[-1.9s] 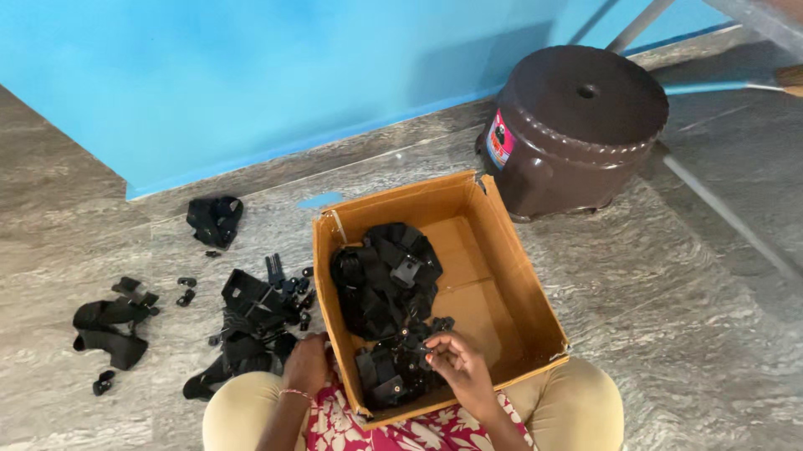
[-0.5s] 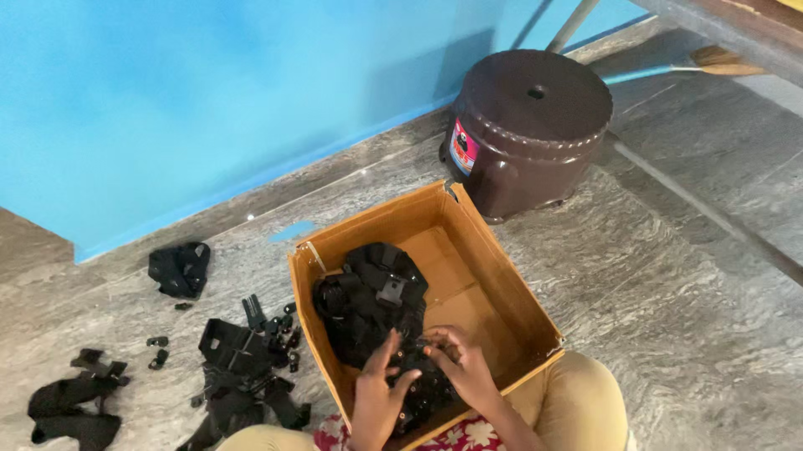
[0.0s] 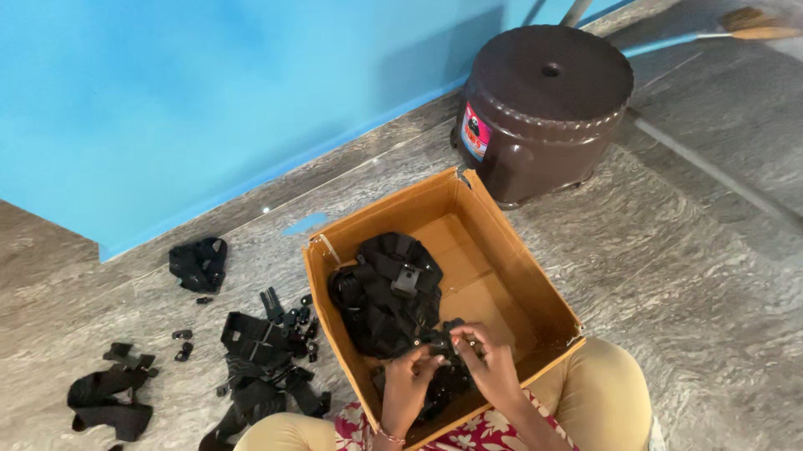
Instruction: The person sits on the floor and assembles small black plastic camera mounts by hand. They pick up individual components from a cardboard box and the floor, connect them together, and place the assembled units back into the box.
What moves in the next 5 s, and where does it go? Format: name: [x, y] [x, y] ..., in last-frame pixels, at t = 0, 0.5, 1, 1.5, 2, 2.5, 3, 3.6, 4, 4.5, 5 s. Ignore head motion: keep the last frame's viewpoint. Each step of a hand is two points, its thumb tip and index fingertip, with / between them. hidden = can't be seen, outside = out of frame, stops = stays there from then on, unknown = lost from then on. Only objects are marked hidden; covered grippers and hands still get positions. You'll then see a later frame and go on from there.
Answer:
left hand: [440, 360]/[438, 355] [421, 353]/[422, 347] [428, 370]/[425, 366] [428, 365]/[423, 360] [436, 368]/[437, 356] [442, 364]/[441, 352] [445, 368]/[447, 358] [442, 366]/[442, 353] stops
right hand: [456, 343]/[453, 334] [452, 346]/[451, 334] [450, 355]/[448, 337] [452, 362]/[451, 337] [453, 362]/[449, 338] [460, 349]/[454, 331] [457, 355]/[453, 333] [457, 351]/[456, 327] [452, 358]/[449, 330] stops

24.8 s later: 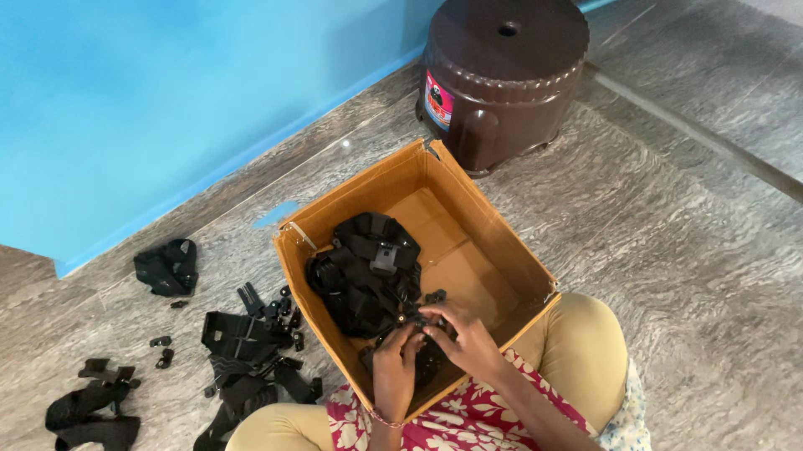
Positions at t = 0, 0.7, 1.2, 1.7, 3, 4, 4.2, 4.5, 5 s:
black plastic camera mount assembly: [420, 316] [420, 313] [428, 313] [432, 316] [446, 319] [419, 315] stops
small black mount connector: hidden hidden hidden hidden [319, 330] [406, 318] [417, 319] stops
left hand: [418, 336]/[417, 323] [417, 335]/[414, 323] [389, 332]/[379, 319] [284, 338]/[299, 329] [329, 339]/[313, 334] [410, 330]/[399, 308] [412, 328]/[414, 316] stops
right hand: [428, 328]/[425, 309] [434, 318]/[429, 301] [449, 307]/[446, 291] [453, 312]/[447, 294] [452, 324]/[456, 318] [421, 326]/[415, 305] [424, 328]/[420, 308] [424, 327]/[416, 311] [426, 326]/[417, 303]

